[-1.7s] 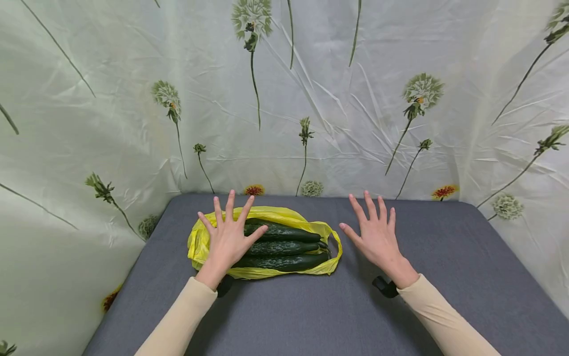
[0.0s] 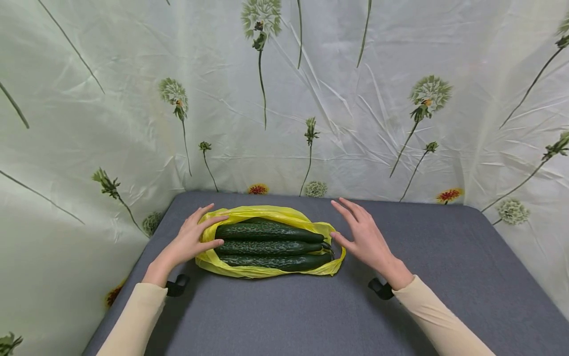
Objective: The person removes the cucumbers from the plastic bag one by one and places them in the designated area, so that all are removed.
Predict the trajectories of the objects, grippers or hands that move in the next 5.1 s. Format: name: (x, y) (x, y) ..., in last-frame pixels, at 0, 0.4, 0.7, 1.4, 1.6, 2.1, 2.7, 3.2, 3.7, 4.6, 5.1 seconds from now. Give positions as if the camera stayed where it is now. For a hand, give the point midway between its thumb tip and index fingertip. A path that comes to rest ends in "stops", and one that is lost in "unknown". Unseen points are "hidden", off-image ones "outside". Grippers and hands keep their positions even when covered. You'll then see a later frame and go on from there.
right hand: (329, 219) (323, 223) (313, 229) (296, 238) (291, 239) (280, 240) (272, 238) (265, 236) (261, 234) stops

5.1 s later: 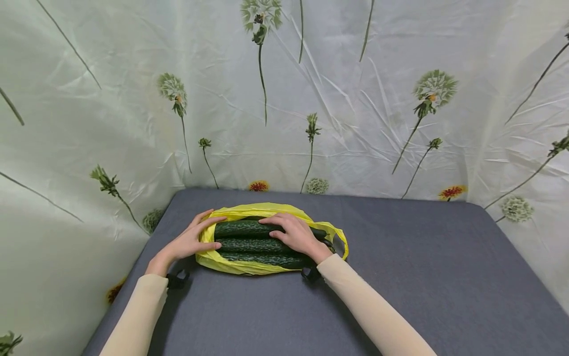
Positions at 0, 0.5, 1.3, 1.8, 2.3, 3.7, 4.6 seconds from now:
long dark green cucumber: (269, 228) (273, 226) (278, 224) (285, 219) (290, 218) (328, 213) (351, 211)
right hand: (260, 229) (265, 227) (274, 224) (284, 218) (294, 218) (328, 213) (351, 212)

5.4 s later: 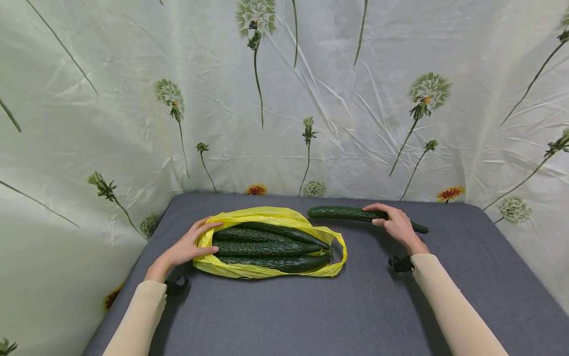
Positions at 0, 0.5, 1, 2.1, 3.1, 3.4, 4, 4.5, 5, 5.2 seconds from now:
long dark green cucumber: (368, 215) (379, 214) (388, 214) (388, 207) stops
right hand: (367, 215) (376, 215) (385, 214) (387, 206) (388, 208) (388, 207) (387, 207) (384, 208) (379, 209) unknown

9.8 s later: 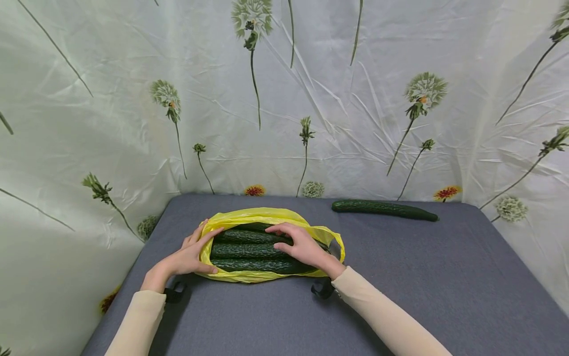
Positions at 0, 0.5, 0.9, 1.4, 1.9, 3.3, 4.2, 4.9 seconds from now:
right hand: (267, 240) (257, 245) (253, 247) (253, 251) (252, 253) (253, 253) (255, 254) (262, 250)

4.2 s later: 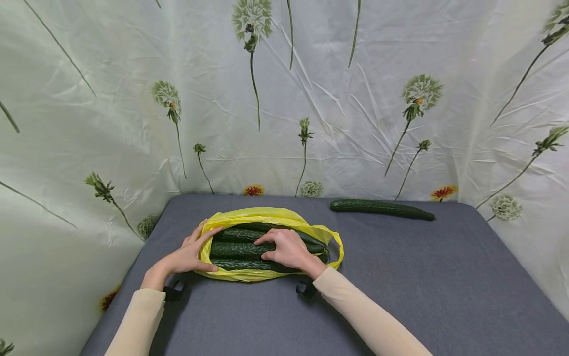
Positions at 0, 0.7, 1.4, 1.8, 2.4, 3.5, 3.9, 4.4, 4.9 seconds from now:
long dark green cucumber: (265, 250) (270, 247) (276, 245) (279, 243) (286, 241) (304, 232) (312, 227) (320, 224) (332, 222)
right hand: (254, 253) (262, 248) (273, 246) (280, 244) (288, 241) (306, 231) (315, 228) (324, 225) (335, 222)

